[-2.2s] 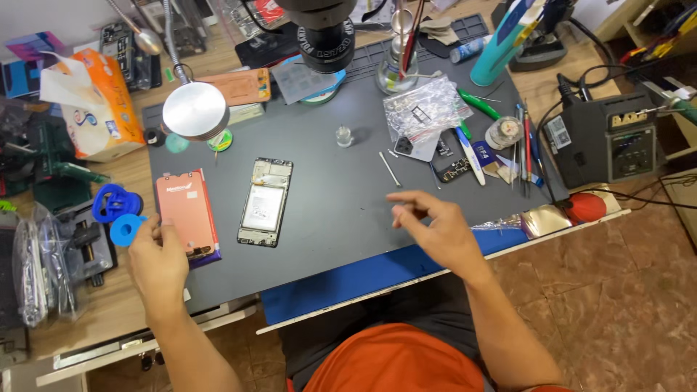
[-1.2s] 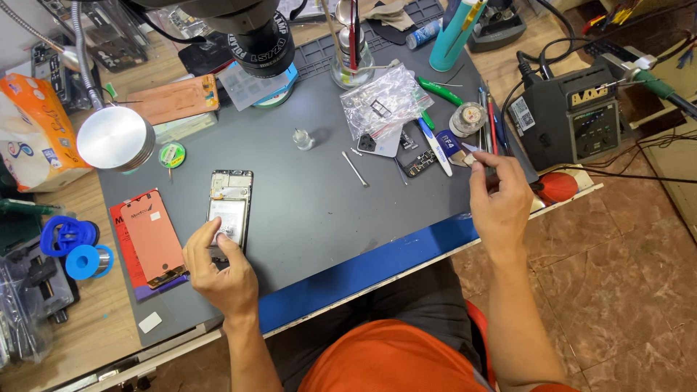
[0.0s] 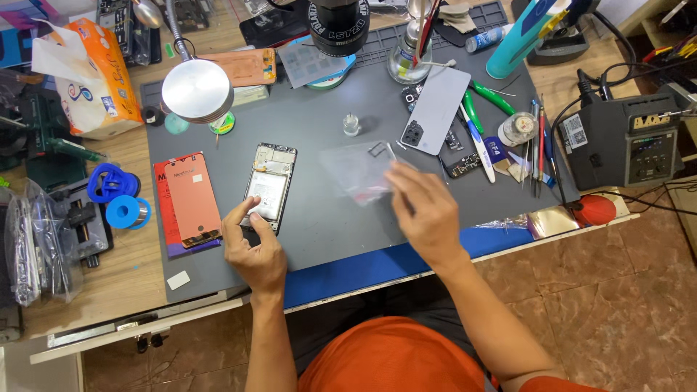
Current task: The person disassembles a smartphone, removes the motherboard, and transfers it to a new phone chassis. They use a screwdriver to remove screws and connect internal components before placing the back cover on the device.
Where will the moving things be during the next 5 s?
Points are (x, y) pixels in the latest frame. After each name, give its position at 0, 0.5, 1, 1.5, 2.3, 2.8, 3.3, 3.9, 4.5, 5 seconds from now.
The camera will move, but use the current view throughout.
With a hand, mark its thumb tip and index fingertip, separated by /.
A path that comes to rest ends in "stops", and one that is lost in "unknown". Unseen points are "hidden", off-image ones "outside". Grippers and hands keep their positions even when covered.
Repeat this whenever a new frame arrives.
clear plastic zip bag: (360, 171) (344, 178) (344, 178) (344, 178) (344, 178) (340, 166) (340, 171) stops
silver phone back cover: (436, 110) (436, 111) (449, 146) (431, 145) (395, 153) (390, 140) (396, 152) stops
black phone midframe: (453, 150) (453, 150) (453, 150) (453, 150) (453, 150) (453, 150) (453, 150) (453, 150) (435, 118) (431, 121)
motherboard with orange flex cable: (413, 96) (413, 96) (413, 96) (413, 96) (413, 96) (413, 96) (413, 96) (413, 96) (436, 106) (427, 108)
left hand: (251, 216)/(251, 199) (267, 203)/(251, 187) (263, 207)/(255, 191) (262, 209)/(255, 195) (262, 209)/(257, 195) (377, 204)/(373, 180) (355, 212)/(357, 202) (336, 222)/(337, 232) (340, 214)/(342, 218) (338, 213)/(342, 216)
right hand: (395, 185)/(384, 173) (426, 140)/(457, 111) (470, 165)/(474, 154) (459, 150)/(456, 142) (420, 161)/(422, 155) (392, 174)/(391, 160) (405, 170)/(397, 163) (434, 167)/(432, 163) (438, 144)/(450, 141) (439, 148)/(443, 150)

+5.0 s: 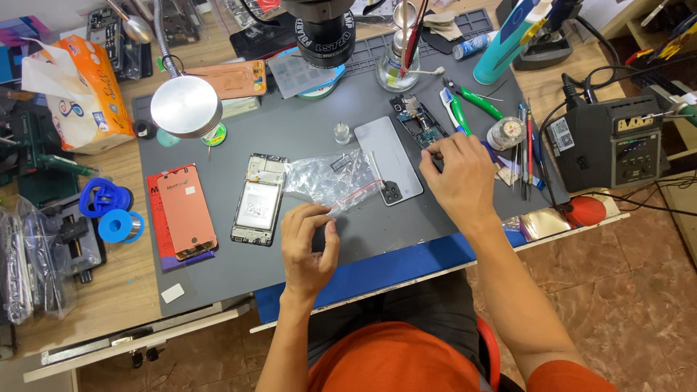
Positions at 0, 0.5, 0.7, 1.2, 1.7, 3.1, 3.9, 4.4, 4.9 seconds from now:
black phone midframe: (420, 126) (421, 134) (430, 134) (437, 140) (425, 152) (297, 230) (270, 231) (261, 237) (260, 238)
motherboard with orange flex cable: (413, 115) (415, 118) (423, 118) (432, 116) (434, 122) (419, 109) stops
short silver side button: hidden hidden hidden hidden hidden (395, 146) (346, 187) (326, 196) (313, 204)
left hand: (330, 221)/(333, 223) (329, 219)/(332, 224) (329, 220)/(332, 224) (328, 218)/(331, 222) (318, 218)/(323, 214) (263, 228)/(285, 188) (268, 227)/(284, 183) stops
right hand: (429, 153)/(433, 155) (448, 139)/(449, 144) (461, 125)/(460, 130) (468, 127)/(467, 125) (464, 141)/(462, 135) (403, 139)/(408, 139) (353, 188)/(349, 180) (331, 189)/(326, 182) (322, 202)/(320, 195)

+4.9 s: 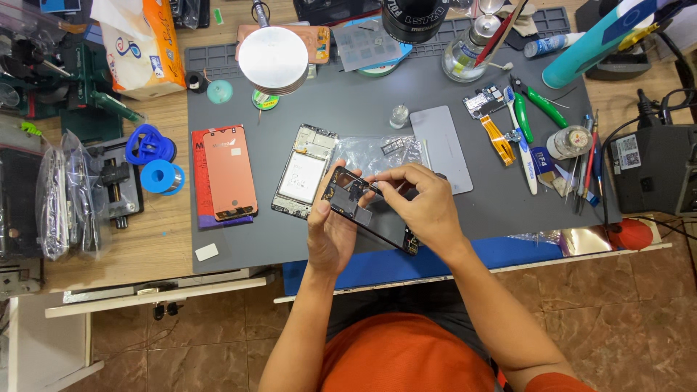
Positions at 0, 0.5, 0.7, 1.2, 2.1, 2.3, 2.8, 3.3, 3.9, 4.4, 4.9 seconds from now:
black phone midframe: (368, 210) (369, 210) (371, 211) (370, 211) (369, 215) (367, 214) (367, 210) (356, 215) (350, 219) (356, 215) (358, 211)
short silver side button: (370, 185) (368, 187) (368, 187) (369, 189) (365, 190) (366, 193) (381, 196) hidden hidden hidden hidden
left hand: (326, 203)/(342, 160) (332, 207)/(343, 162) (336, 208)/(344, 163) (331, 208)/(343, 165) (333, 211)/(338, 171) (323, 208)/(336, 169) (340, 197)/(347, 175) (363, 191)/(353, 185) (359, 194)/(346, 187) (365, 194)/(354, 189) (372, 191)/(365, 187)
right hand: (378, 184)/(377, 177) (375, 188)/(377, 188) (373, 190)/(377, 190) (376, 198)/(375, 186) (370, 191)/(372, 193) (376, 194)/(370, 192) (387, 197)/(379, 205) (383, 199)/(375, 202) (376, 206)/(369, 202) (371, 194)/(368, 193) (374, 186)/(372, 192)

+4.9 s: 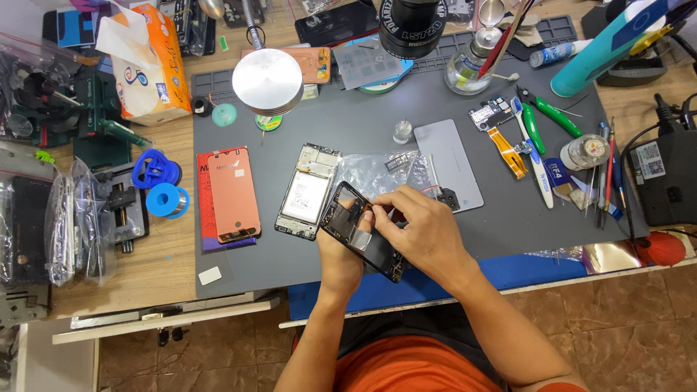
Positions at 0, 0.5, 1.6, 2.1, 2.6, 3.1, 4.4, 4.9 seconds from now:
black phone midframe: (363, 231) (363, 236) (377, 231) (375, 231) (365, 237) (353, 243) stops
left hand: (376, 209)/(370, 205) (364, 211)/(359, 206) (348, 232)/(351, 187) (352, 221)/(353, 187) (369, 214)/(348, 187) (361, 214)/(341, 193) (366, 219)/(353, 193) (368, 221)/(356, 188)
right hand: (377, 205)/(376, 211) (374, 212)/(367, 213) (378, 209)/(380, 214) (377, 209)/(381, 210) (375, 212)/(377, 205) (376, 224)/(374, 216) (366, 216)/(362, 216) (381, 215)/(366, 218)

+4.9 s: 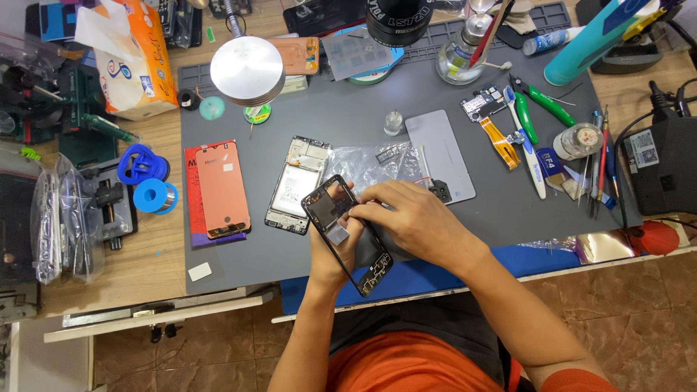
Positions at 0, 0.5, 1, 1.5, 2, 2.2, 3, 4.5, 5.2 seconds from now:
long silver side button: (426, 161) (426, 161) (426, 161) (427, 159) (427, 156) (429, 154) (416, 148) (439, 161) (439, 161)
left hand: (358, 215)/(345, 181) (353, 212)/(339, 182) (348, 208)/(330, 181) (346, 209)/(327, 185) (348, 209)/(331, 184) (348, 209)/(332, 184) (346, 205)/(330, 181) (357, 210)/(340, 187) (353, 211)/(337, 186)
right hand: (370, 209)/(354, 212) (379, 202)/(367, 194) (365, 218)/(368, 213) (426, 160)/(420, 153) (423, 157)/(420, 149) (430, 154)/(425, 145) (418, 154)/(418, 152) (360, 211)/(354, 206) (359, 210)/(351, 207)

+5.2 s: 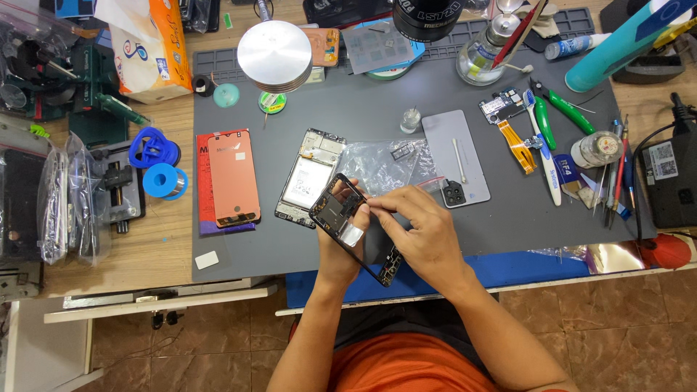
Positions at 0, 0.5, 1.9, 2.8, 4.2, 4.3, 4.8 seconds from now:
black phone midframe: (358, 229) (363, 225) (354, 222) (366, 227) (376, 221) stops
left hand: (366, 207)/(350, 181) (371, 203)/(357, 174) (363, 196)/(349, 174) (369, 201)/(361, 172) (383, 206)/(383, 196) stops
right hand: (374, 206)/(366, 202) (380, 205)/(371, 200) (377, 213)/(369, 207) (380, 205)/(385, 205) (394, 204)/(389, 202) (393, 205)/(389, 202) (396, 205)/(394, 202)

